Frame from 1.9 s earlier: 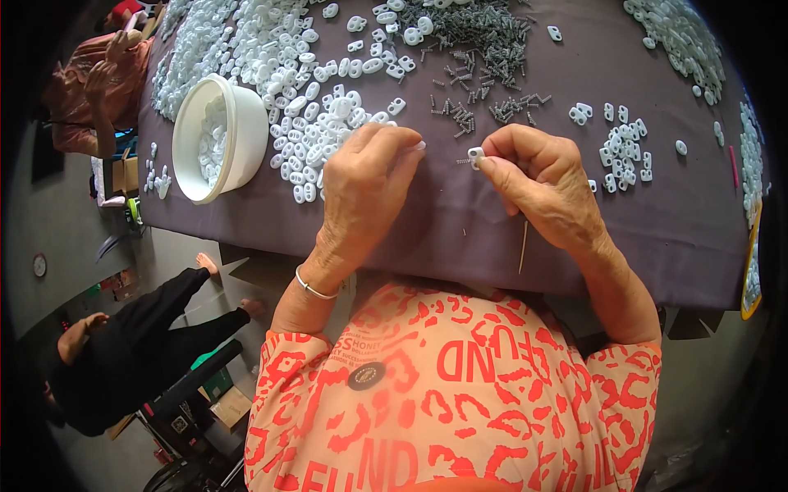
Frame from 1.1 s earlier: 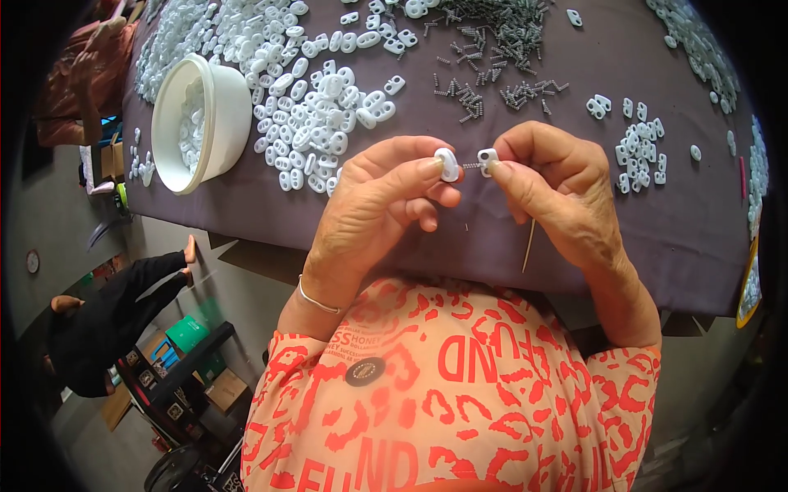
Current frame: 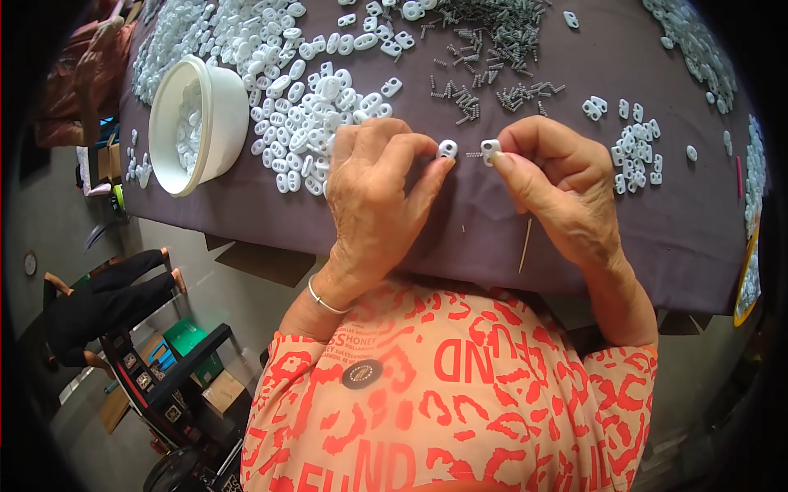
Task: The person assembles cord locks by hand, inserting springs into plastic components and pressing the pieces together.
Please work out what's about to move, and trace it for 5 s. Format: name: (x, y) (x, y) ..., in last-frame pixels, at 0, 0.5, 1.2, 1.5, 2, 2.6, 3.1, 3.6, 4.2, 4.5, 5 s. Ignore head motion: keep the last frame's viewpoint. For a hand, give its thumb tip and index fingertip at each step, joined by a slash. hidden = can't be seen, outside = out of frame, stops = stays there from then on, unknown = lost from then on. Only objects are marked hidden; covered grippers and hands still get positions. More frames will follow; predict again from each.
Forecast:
white oval cord lock housing: (447, 149) (458, 147) (445, 158) (453, 164) (455, 165) (451, 167) (445, 171) hidden hidden hidden hidden
white two-hole cord lock plunger: (491, 151) (498, 140) (492, 159) (488, 160) (486, 161) (482, 165) (483, 162) (479, 163) (478, 160) (480, 154) (479, 154)
left hand: (432, 166)/(423, 148) (446, 152)/(444, 134) (426, 152)/(439, 143) (436, 159)/(447, 149) (444, 163)/(448, 152) (439, 165)/(443, 154) (445, 163)/(447, 149) (456, 171)/(457, 164) (460, 167)/(458, 161) (457, 159)/(459, 156) (460, 159)/(462, 155)

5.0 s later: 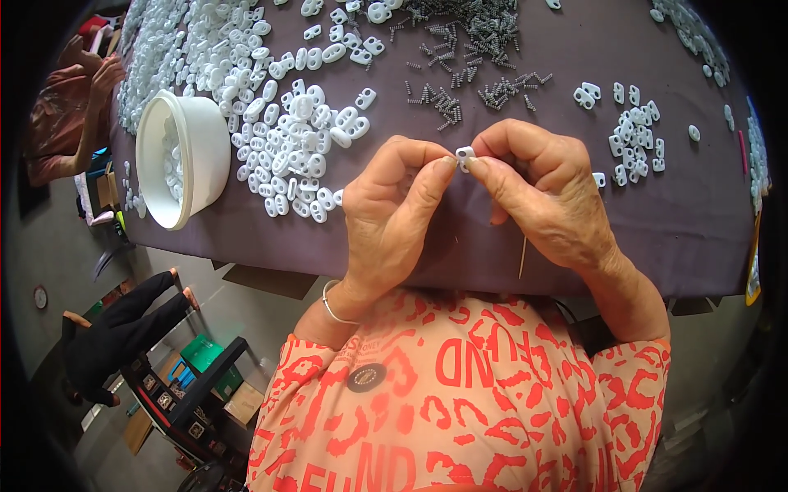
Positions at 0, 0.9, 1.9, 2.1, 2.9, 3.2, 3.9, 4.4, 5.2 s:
white oval cord lock housing: hidden (426, 175) (433, 159) (432, 147) (434, 173) (440, 178) (440, 181) stops
white two-hole cord lock plunger: (465, 159) (477, 142) (475, 145) (476, 143) (468, 169) (466, 173) (458, 178) (459, 180) (457, 184)
small metal coil spring: hidden (460, 144) (458, 148) (459, 146) (453, 174) (455, 177) hidden hidden hidden
left hand: (445, 166)/(447, 161) (419, 185)/(418, 129) (415, 166)/(421, 152) (419, 161)/(423, 147) (415, 172)/(426, 166) (428, 180)/(432, 167) (430, 183)/(429, 169) (433, 184)/(435, 175) (435, 187)/(435, 175)
right hand: (474, 160)/(477, 160) (482, 146)/(482, 148) (482, 149)/(482, 151) (484, 148)/(484, 150) (481, 173)/(482, 174) (480, 175)/(481, 176) (473, 178)/(475, 181) stops

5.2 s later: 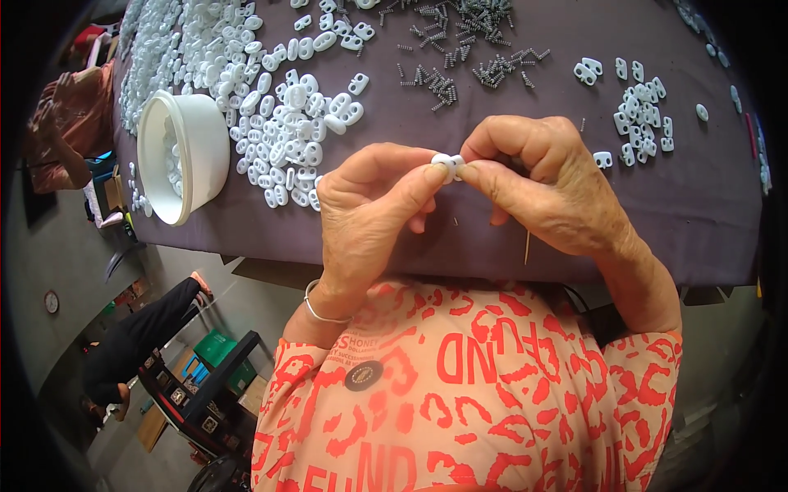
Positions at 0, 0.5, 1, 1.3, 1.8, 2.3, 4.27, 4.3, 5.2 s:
white oval cord lock housing: (443, 167) (448, 171) (447, 174) (443, 166) (455, 161) (458, 158) (459, 171) (451, 172) (413, 137)
white two-hole cord lock plunger: (457, 166) (458, 162) (455, 170) (452, 162) (464, 158) (468, 155) (466, 166) (458, 166) (410, 124)
left hand: (433, 169)/(434, 158) (440, 172)/(442, 156) (439, 176)/(439, 159) (435, 170)/(434, 157) (442, 162)/(448, 154) (441, 157)/(443, 151) (434, 172)/(439, 172) (433, 172)/(439, 172) (398, 147)/(385, 130)
right hand: (470, 164)/(475, 166) (472, 162)/(479, 167) (469, 168)/(474, 171) (466, 170)/(466, 158) (472, 176)/(472, 148) (472, 177)/(468, 143) (471, 184)/(456, 136) (476, 184)/(458, 122) (478, 156)/(457, 123)

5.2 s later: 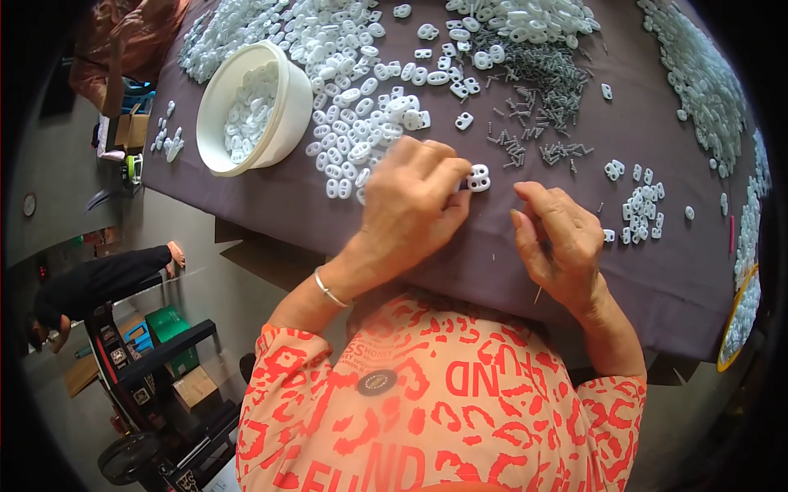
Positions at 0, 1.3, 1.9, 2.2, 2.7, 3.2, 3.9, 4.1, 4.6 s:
white two-hole cord lock plunger: (464, 121) (521, 202) (545, 184) (540, 189) (530, 195) (526, 195) (520, 196) (529, 189) (524, 188)
left hand: (462, 186)/(461, 169) (504, 200)/(509, 193) (459, 150)/(455, 134) (479, 139)/(481, 130) (507, 197)/(495, 168) (504, 195)/(490, 169) (501, 197)/(494, 174) (504, 189)/(499, 163) (503, 191)/(503, 190)
right hand: (524, 211)/(523, 182) (524, 212)/(518, 198) (544, 190)/(542, 187) (539, 191)/(534, 188) (533, 198)/(528, 195) (529, 200)/(525, 197) (522, 199)/(518, 198) (530, 190)/(523, 190) (527, 194)/(522, 191)

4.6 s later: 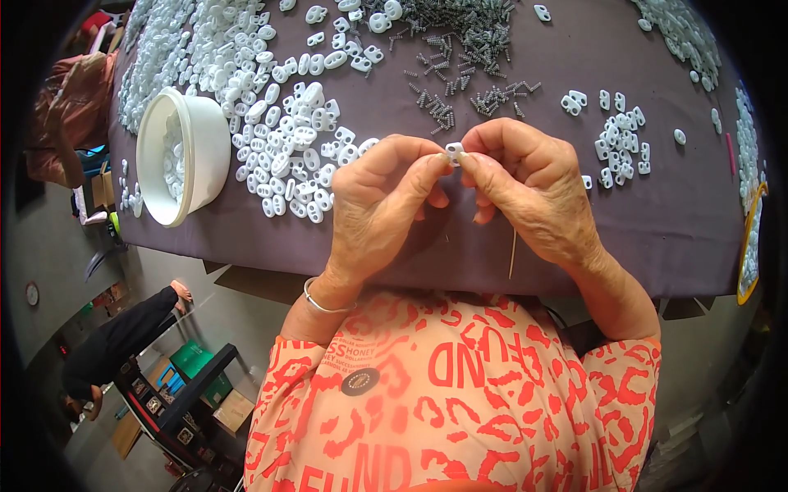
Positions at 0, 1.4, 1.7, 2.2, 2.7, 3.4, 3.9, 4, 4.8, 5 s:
white two-hole cord lock plunger: (454, 154) (456, 161) (466, 169) (463, 156) (457, 159) (462, 167) (454, 172) (452, 174) (450, 178) (449, 180)
small metal coil spring: hidden hidden hidden (448, 158) (442, 162) (446, 171) (443, 175) hidden hidden hidden
white oval cord lock housing: hidden hidden hidden hidden (348, 154) (427, 170) (429, 176) (434, 179) stops
left hand: (438, 161)/(441, 159) (443, 172)/(443, 169) (453, 177)/(452, 174) (329, 156)/(318, 148) (373, 144)/(361, 128) (400, 165)/(416, 152) (416, 174)/(421, 161) (420, 174)/(424, 161) (428, 181)/(428, 167) (431, 183)/(430, 170)
right hand: (466, 158)/(463, 155) (465, 160)/(462, 162) (472, 168)/(471, 173) (469, 155)/(467, 161) (466, 158)/(461, 164) (470, 167)/(470, 168) (464, 174)/(464, 175) (465, 175)/(465, 176) (465, 176)/(464, 180) (462, 178)/(461, 182)

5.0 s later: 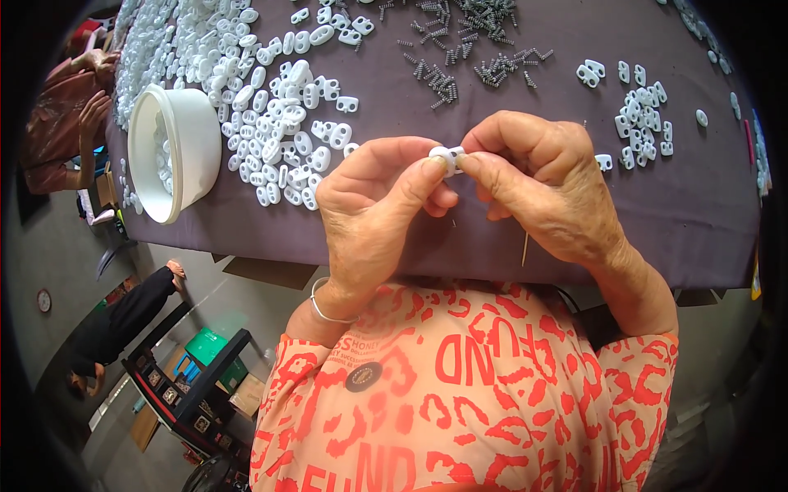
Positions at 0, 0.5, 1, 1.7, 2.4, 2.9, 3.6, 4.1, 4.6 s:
white two-hole cord lock plunger: (456, 159) (457, 155) (471, 146) (466, 153) (468, 168) (467, 170) (417, 157) (375, 148) hidden
white oval cord lock housing: (442, 161) (444, 158) (456, 151) (457, 158) (462, 172) (460, 174) (410, 163) (367, 157) hidden
left hand: (434, 163)/(434, 148) (437, 158)/(435, 143) (435, 145)/(444, 133) (439, 156)/(433, 151) (445, 168)/(455, 169) (447, 170)/(455, 168) (439, 168)/(449, 169) (336, 158)/(359, 154) (227, 129)/(212, 126)
right hand: (470, 156)/(469, 160) (466, 156)/(466, 161) (474, 169)/(477, 134) (473, 175)/(490, 157) (469, 183)/(474, 157) (466, 184)/(473, 156) (462, 179)/(466, 170) (467, 169)/(456, 124) (484, 152)/(465, 126)

